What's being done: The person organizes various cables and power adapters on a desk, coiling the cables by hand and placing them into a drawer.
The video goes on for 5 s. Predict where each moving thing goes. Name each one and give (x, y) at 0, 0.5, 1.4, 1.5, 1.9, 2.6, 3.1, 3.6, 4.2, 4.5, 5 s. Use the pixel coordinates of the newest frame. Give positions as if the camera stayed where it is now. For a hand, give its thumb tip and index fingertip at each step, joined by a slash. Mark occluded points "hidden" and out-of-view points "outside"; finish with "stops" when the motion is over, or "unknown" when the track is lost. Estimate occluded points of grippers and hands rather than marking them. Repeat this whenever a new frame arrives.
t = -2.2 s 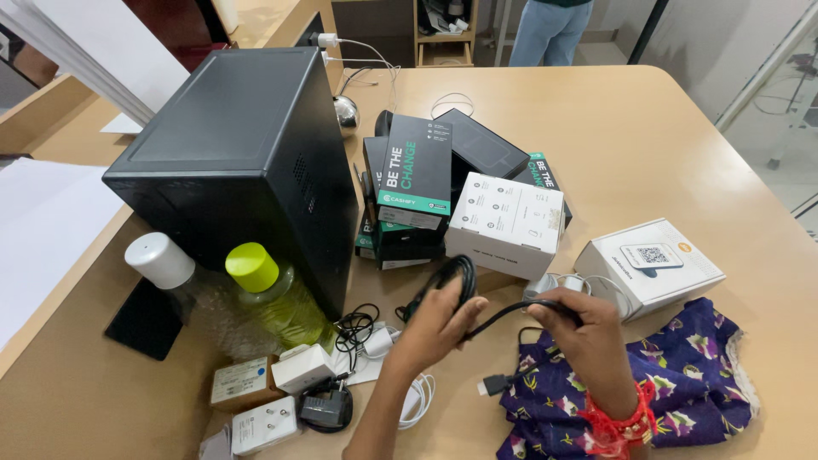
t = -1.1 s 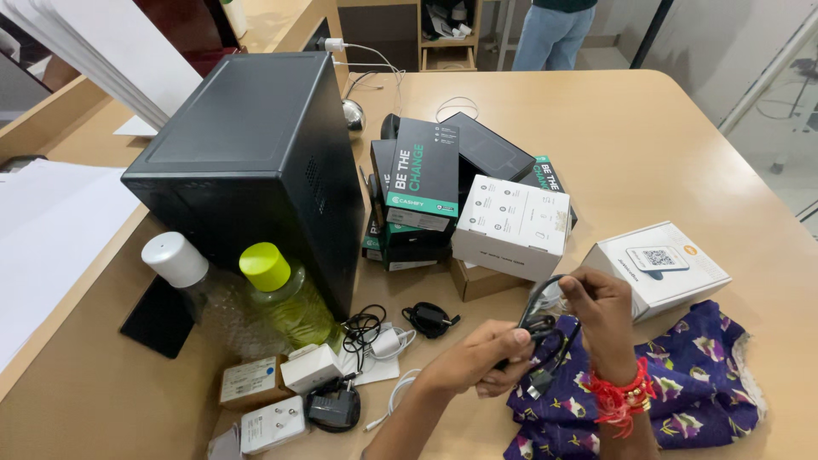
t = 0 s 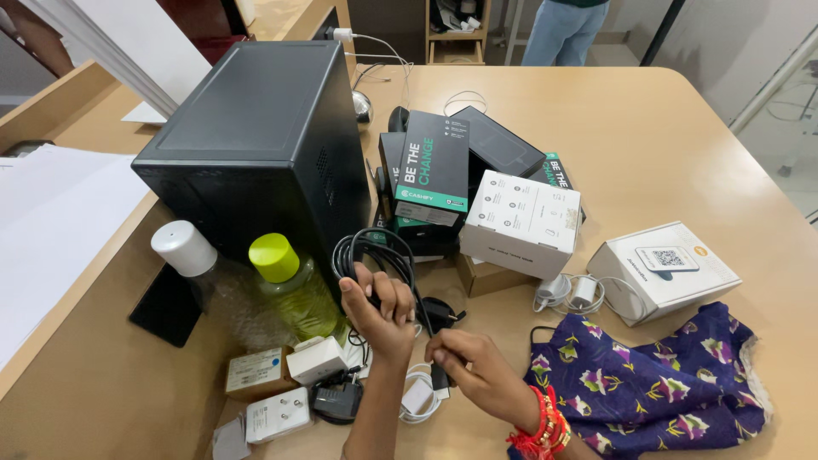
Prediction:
thick black coiled cable: (378, 271) (439, 273) (502, 356) (504, 359) (500, 352) (487, 340) (492, 326) (498, 316) (498, 323) (505, 329) (536, 346)
left hand: (339, 286)/(371, 293) (447, 273)/(455, 285) (511, 396)/(485, 376) (503, 393)/(497, 366) (496, 372)/(503, 348) (489, 355)/(475, 343) (500, 321)/(482, 324) (500, 309)/(490, 306) (496, 326)/(504, 292) (508, 325)/(512, 291) (544, 325)/(534, 310)
right hand: (436, 353)/(429, 352) (473, 345)/(469, 325) (523, 391)/(517, 338) (522, 395)/(527, 340) (503, 366)/(537, 344) (497, 338)/(508, 327) (501, 308)/(509, 299) (516, 299)/(522, 292) (505, 313)/(506, 291) (517, 309)/(520, 301) (536, 328)/(535, 304)

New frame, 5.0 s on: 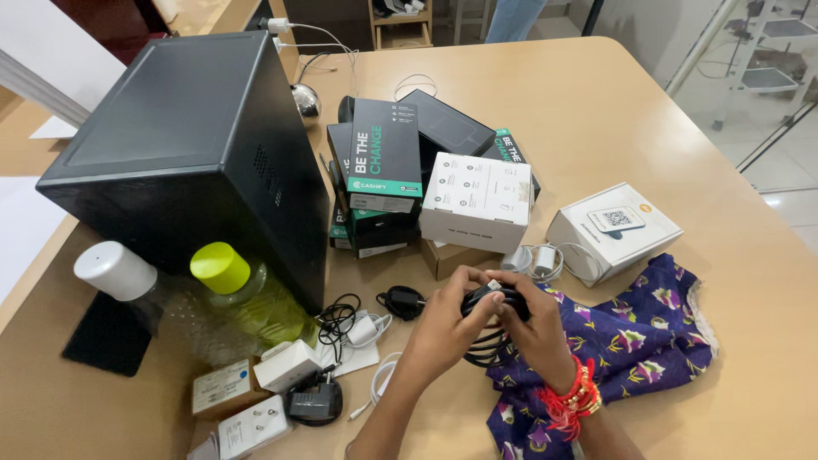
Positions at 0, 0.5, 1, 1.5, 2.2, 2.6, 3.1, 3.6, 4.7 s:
thick black coiled cable: (495, 319) (553, 317) (564, 239) (554, 236) stops
purple floral cloth: (601, 353) (601, 353) (602, 372) (583, 379) (541, 381) (543, 344) (547, 375) (545, 383) (545, 383)
white charger with tightly wrapped cable: (366, 330) (366, 330) (366, 330) (366, 330) (366, 330) (371, 327) (379, 328) (402, 331) (404, 299)
thin black tangled cable: (336, 319) (336, 319) (336, 319) (336, 319) (336, 319) (337, 306) (340, 313) (385, 307) (429, 313)
left hand: (501, 297)/(492, 283) (522, 333)/(502, 305) (531, 411)/(542, 388) (505, 392)/(503, 376) (448, 376)/(443, 333) (378, 330)/(362, 304) (370, 340)/(375, 314) (393, 329)/(387, 307) (404, 312)/(394, 285)
right hand: (496, 300)/(493, 277) (568, 295)/(566, 290) (583, 235)/(592, 221) (557, 243)/(597, 209) (525, 344)/(501, 316) (568, 325)/(554, 298) (462, 421)/(435, 369) (424, 367)/(430, 307) (440, 300)/(438, 277)

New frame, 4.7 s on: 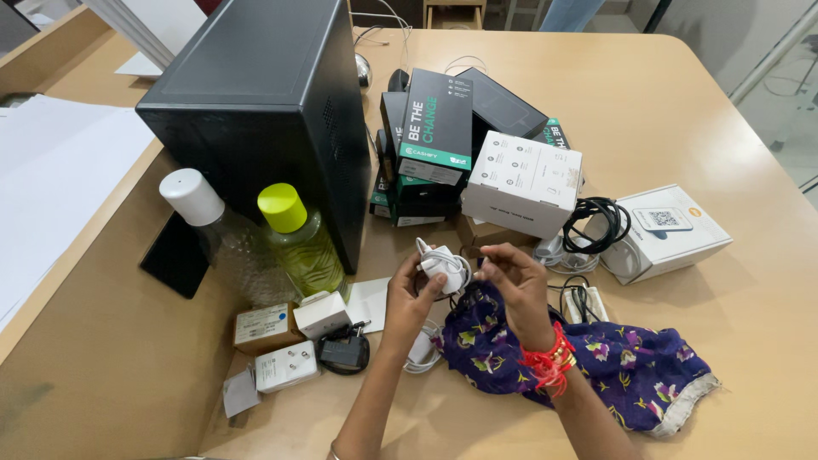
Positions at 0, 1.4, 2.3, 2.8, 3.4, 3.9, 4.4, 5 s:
white charger with tightly wrapped cable: (444, 267) (448, 286) (458, 293) (456, 296) (446, 289) (462, 283) (373, 332) (233, 450)
thin black tangled cable: (470, 279) (503, 255) stops
left hand: (445, 276)/(436, 252) (460, 301)/(447, 266) (468, 307)/(456, 273) (466, 314)/(454, 279) (463, 305)/(444, 270) (469, 308)/(449, 264) (369, 362)/(352, 320) outside/(188, 454)
right hand: (481, 270)/(480, 248) (461, 308)/(460, 280) (455, 306)/(460, 280) (468, 293)/(451, 278) (463, 297)/(454, 260) (464, 291)/(460, 272) (373, 351)/(360, 312) outside/(206, 436)

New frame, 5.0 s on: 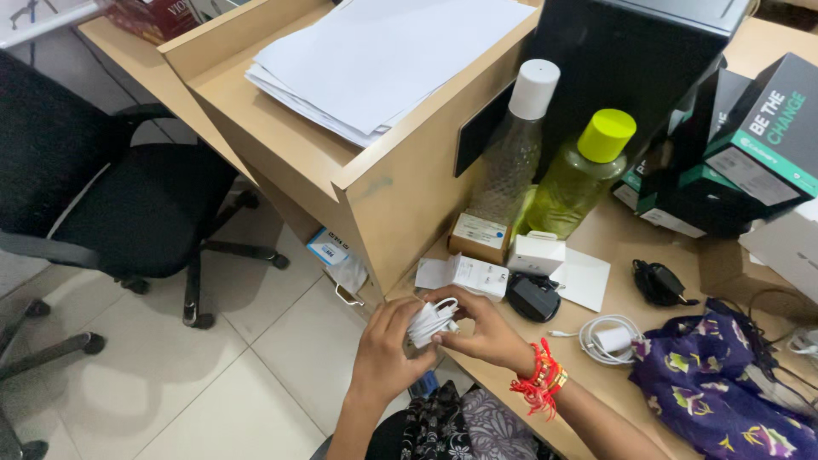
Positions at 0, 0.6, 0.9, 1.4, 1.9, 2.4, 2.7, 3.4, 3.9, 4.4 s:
white charger with tightly wrapped cable: (432, 322) (413, 296) (416, 297) (381, 314) (371, 325) (369, 321) (368, 324) (357, 334) stops
wooden drawer with metal handle: (354, 289) (354, 289) (354, 289) (354, 289) (354, 289) (358, 295) (357, 298) (334, 317) (323, 317) (323, 317)
left hand: (436, 342)/(421, 302) (408, 313)/(401, 280) (408, 315)/(403, 281) (386, 333)/(364, 311) (367, 338)/(352, 307) (361, 326)/(362, 296) (363, 314)/(361, 305) (312, 367)/(315, 352) (337, 340)/(336, 326) (358, 341)/(358, 329)
right hand: (437, 339)/(428, 298) (411, 309)/(411, 276) (413, 311)/(413, 280) (386, 331)/(381, 296) (371, 338)/(361, 316) (369, 329)/(369, 306) (367, 332)/(368, 309) (352, 340)/(356, 317) (339, 335)/(346, 317) (331, 344)/(329, 330)

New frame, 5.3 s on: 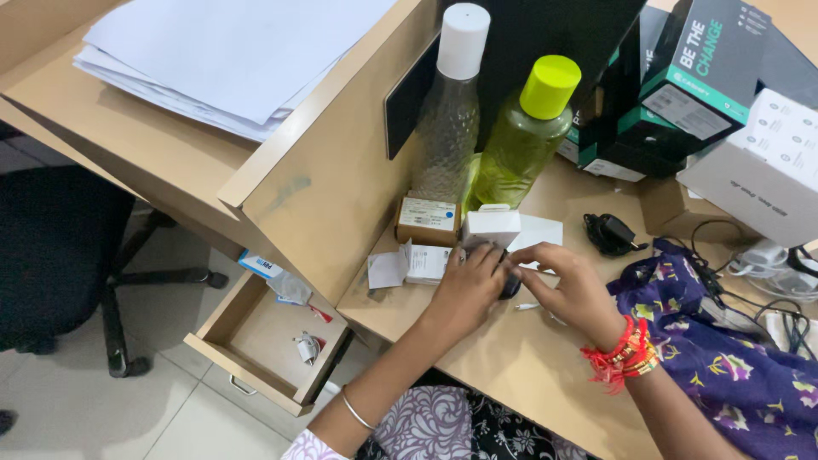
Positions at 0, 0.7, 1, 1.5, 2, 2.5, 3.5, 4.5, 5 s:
black power adapter with wrapped cord: (506, 280) (462, 296) (355, 344) (268, 339) (296, 326) (300, 325) (311, 323) hidden hidden
flat white box with plug picture: (428, 263) (428, 263) (428, 263) (428, 263) (428, 263) (428, 263) (432, 271) (288, 331) (304, 329)
left hand: (496, 294)/(506, 264) (463, 319)/(458, 264) (373, 364)/(354, 311) (259, 332)/(264, 329) (303, 316)/(289, 318) (293, 320)/(297, 313) (401, 273)/(404, 254) (295, 343)/(281, 331) (311, 335)/(293, 322)
right hand: (519, 270)/(514, 258) (487, 290)/(479, 267) (385, 328)/(373, 310) (283, 351)/(273, 319) (298, 358)/(291, 346) (288, 361)/(278, 346) (442, 292)/(448, 268) (298, 379)/(282, 342) (303, 371)/(297, 346)

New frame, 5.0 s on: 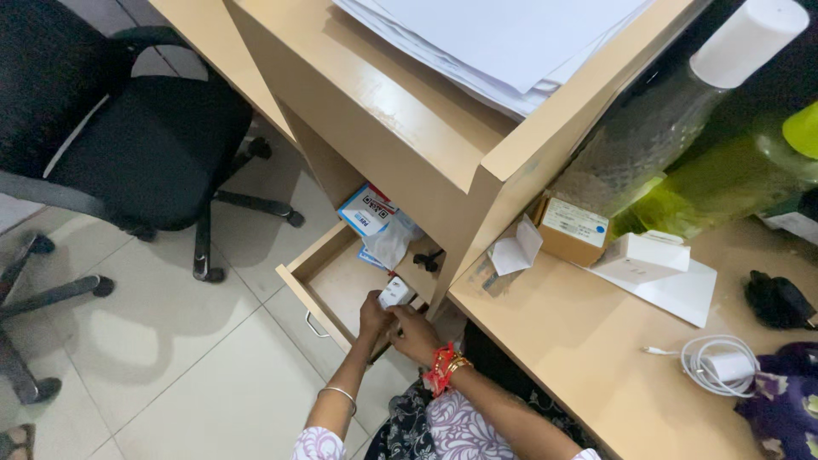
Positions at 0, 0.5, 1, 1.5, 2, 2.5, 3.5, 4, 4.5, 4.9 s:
white charger with loosely coiled cable: (723, 367) (723, 367) (723, 367) (689, 360) (683, 353) (614, 352) (525, 333) (663, 313) (716, 309) (701, 326)
small white carton with hang tab: (642, 257) (642, 257) (642, 257) (642, 257) (642, 257) (642, 257) (642, 257) (642, 257) (656, 275) (674, 279)
left hand: (398, 301)/(384, 282) (398, 279)/(373, 262) (432, 332)/(417, 327) (680, 356)/(654, 330) (681, 375)/(664, 353) (705, 427)/(704, 333) (566, 359)/(562, 303) (687, 344)/(705, 281) (769, 348)/(768, 280) (778, 358)/(790, 315)
right hand: (388, 334)/(387, 308) (396, 321)/(393, 298) (420, 344)/(415, 297) (722, 370)/(733, 339) (719, 386)/(744, 356) (653, 377)/(656, 340) (587, 335)/(580, 318) outside/(755, 393) outside (811, 360)/(814, 344)

